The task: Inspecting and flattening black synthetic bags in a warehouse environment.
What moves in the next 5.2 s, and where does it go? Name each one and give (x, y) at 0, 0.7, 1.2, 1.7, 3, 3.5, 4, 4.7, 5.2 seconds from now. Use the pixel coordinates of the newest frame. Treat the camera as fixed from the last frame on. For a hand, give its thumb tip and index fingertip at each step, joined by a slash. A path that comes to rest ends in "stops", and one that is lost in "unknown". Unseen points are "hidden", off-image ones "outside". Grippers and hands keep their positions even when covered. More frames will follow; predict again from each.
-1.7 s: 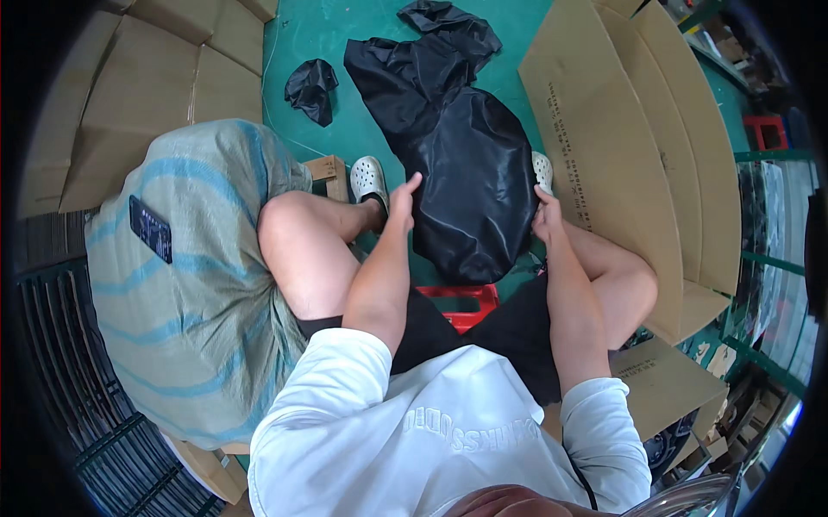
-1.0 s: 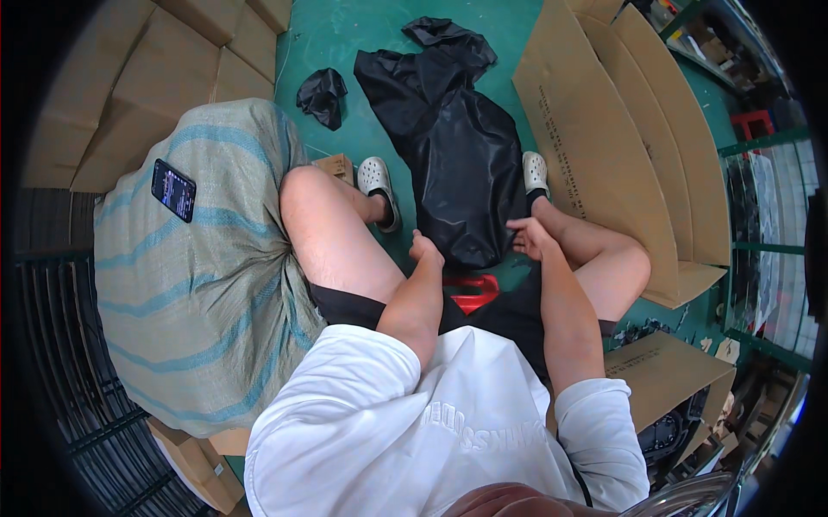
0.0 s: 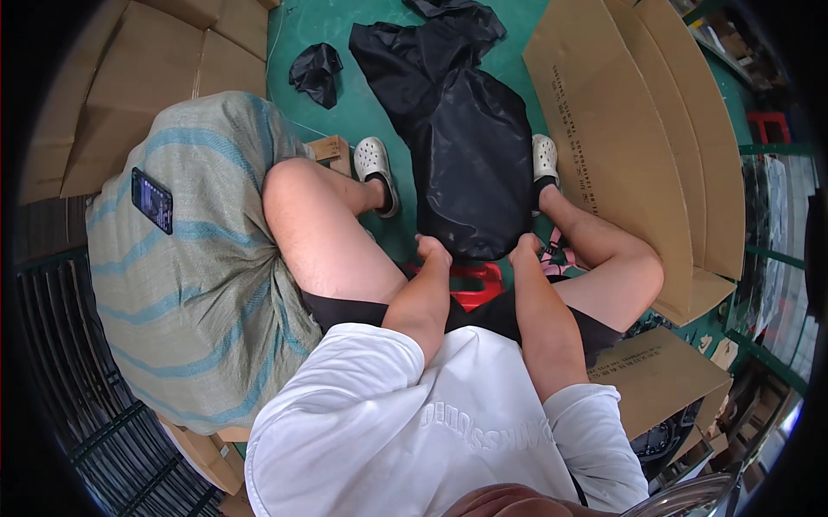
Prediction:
black synthetic bag: (399, 71) (399, 71) (399, 71) (399, 71) (394, 60) (395, 57) (401, 53) (444, 129) (442, 113)
left hand: (415, 234)/(429, 249) (403, 220)/(421, 233) (421, 203)/(423, 210) (426, 203)/(426, 210) (421, 112)/(417, 114) (383, 88)/(383, 89) (387, 30)/(394, 40) (404, 81)/(421, 87) (403, 84)/(434, 92)
right hand: (528, 236)/(526, 240) (557, 189)/(558, 188) (542, 147)/(547, 142) (461, 140)/(459, 125) unknown

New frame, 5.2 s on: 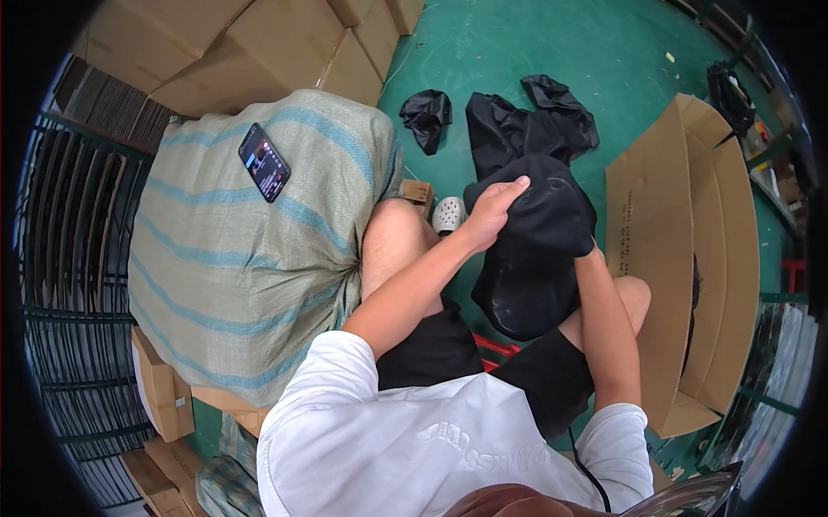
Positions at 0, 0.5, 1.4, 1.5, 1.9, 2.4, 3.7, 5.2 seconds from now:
black synthetic bag: (543, 213) (573, 241) (565, 259) (568, 267) (567, 267) (554, 216) (556, 244) (556, 233)
left hand: (524, 178)/(543, 193) (546, 211)/(534, 229) (540, 241)/(553, 179) (536, 253)/(562, 195) (525, 224)/(537, 210) (466, 145)/(481, 139) (505, 180)/(518, 169) (508, 185)/(512, 158)
right hand: (539, 208)/(533, 189) (544, 219)/(544, 220) (545, 234)/(534, 221) (551, 236)/(538, 223) (563, 211)/(546, 204) (616, 182)/(577, 177) (593, 189)/(574, 178) (585, 187)/(571, 179)

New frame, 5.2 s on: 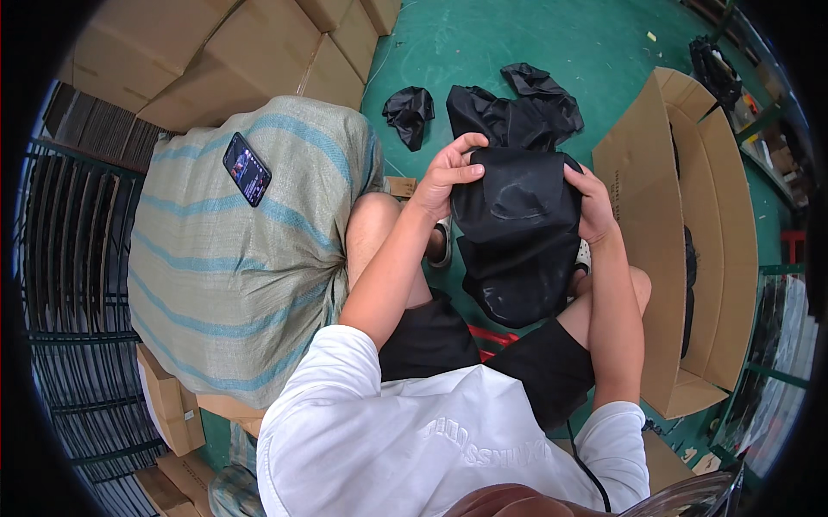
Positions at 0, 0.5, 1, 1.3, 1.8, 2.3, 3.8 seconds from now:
black synthetic bag: (515, 204) (510, 205) (500, 219) (502, 243) (492, 196) (549, 246) (542, 249)
left hand: (483, 170)/(487, 142) (468, 150)/(467, 132) (446, 151)/(445, 133) (449, 172)/(448, 154) (432, 28)/(430, 20) (432, 157)/(422, 146) (488, 331)/(550, 283)
right hand: (565, 166)/(550, 160) (560, 180)/(539, 170) (553, 215)/(539, 207) (566, 228)/(550, 220) (529, 247)/(518, 213) (598, 155)/(569, 137) (602, 210)/(582, 185)

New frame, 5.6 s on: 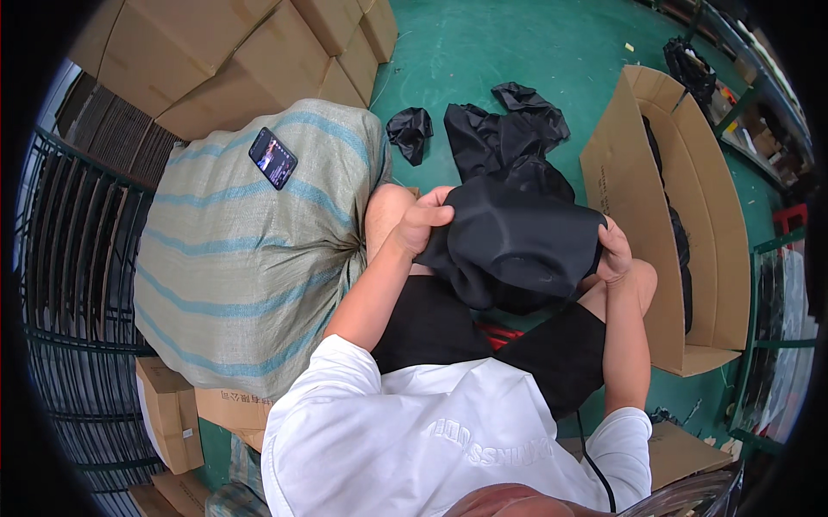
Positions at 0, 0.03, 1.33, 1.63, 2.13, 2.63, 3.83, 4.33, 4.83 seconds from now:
black synthetic bag: (517, 243) (518, 244) (519, 254) (519, 249) (539, 296) (539, 220) (524, 239) (528, 238) (535, 242)
left hand: (447, 220)/(479, 201) (448, 219)/(477, 203) (470, 211)/(482, 221) (472, 194)/(480, 204) (462, 284)/(452, 282) (509, 143)/(513, 151) (478, 220)/(471, 234) (477, 253)/(471, 258) (472, 285)/(478, 301)
right hand: (602, 226)/(583, 218) (602, 229)/(583, 221) (601, 242)/(585, 241) (593, 220)/(578, 219) (612, 308)/(600, 288) (581, 161)/(575, 171) (572, 236)/(575, 249) (565, 280)/(568, 287) (575, 297)/(570, 301)

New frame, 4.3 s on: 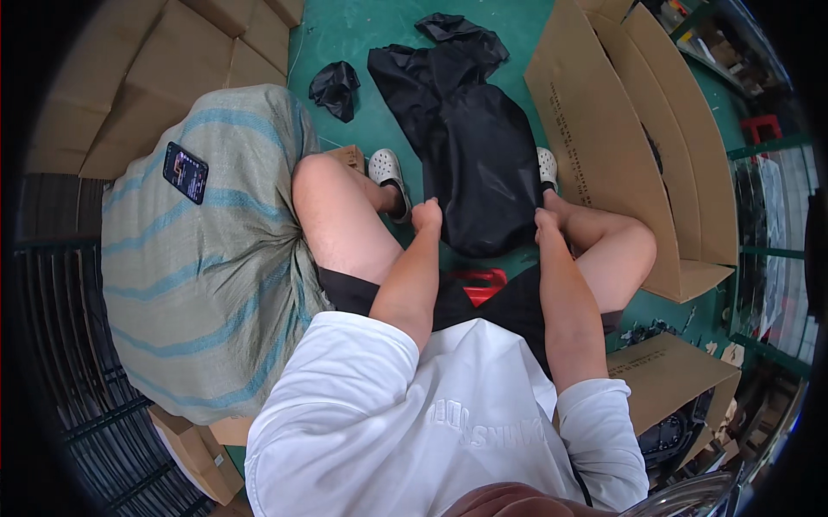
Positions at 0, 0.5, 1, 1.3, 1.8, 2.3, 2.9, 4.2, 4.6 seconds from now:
left hand: (434, 197)/(428, 204) (435, 232)/(446, 247) (426, 244)/(441, 249) (426, 244)/(434, 257) (435, 247)/(443, 255) (425, 136)/(410, 138) (481, 127)/(472, 101) (491, 202)/(474, 158) (491, 205)/(474, 156)
right hand: (534, 208)/(539, 213) (548, 222)/(543, 227) (534, 255)/(525, 261) (548, 237)/(536, 250) (550, 208)/(544, 221) (514, 152)/(529, 140) (487, 131)/(493, 107) unknown

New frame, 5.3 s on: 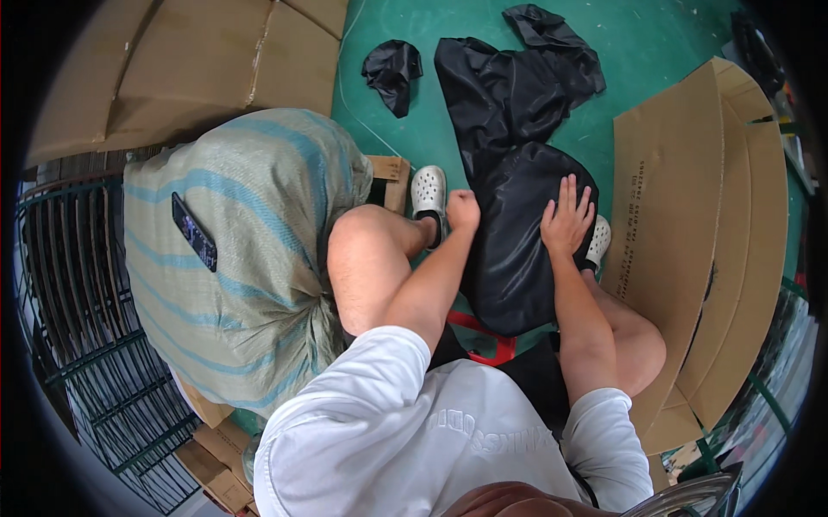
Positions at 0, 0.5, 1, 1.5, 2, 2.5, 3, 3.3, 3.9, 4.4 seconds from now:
black synthetic bag: (481, 97) (487, 101) (481, 93) (492, 142) (531, 167) (516, 191) (541, 209) (533, 217) stops
left hand: (472, 191)/(468, 194) (490, 160)/(484, 158) (470, 118)/(467, 121) (533, 168)/(529, 175) (522, 147)/(515, 159) (491, 125)/(488, 107) (520, 177)/(561, 151) (528, 172)/(578, 173) (548, 174)/(580, 166) (543, 171)/(580, 175)
right hand: (556, 204)/(569, 179) (556, 211)/(570, 186) (558, 207)/(571, 182) (528, 205)/(535, 172) (577, 163)/(573, 142) (547, 159)/(548, 130) (626, 156)/(555, 140) (615, 157)/(544, 150) (599, 166)/(545, 154) (563, 199)/(540, 147)

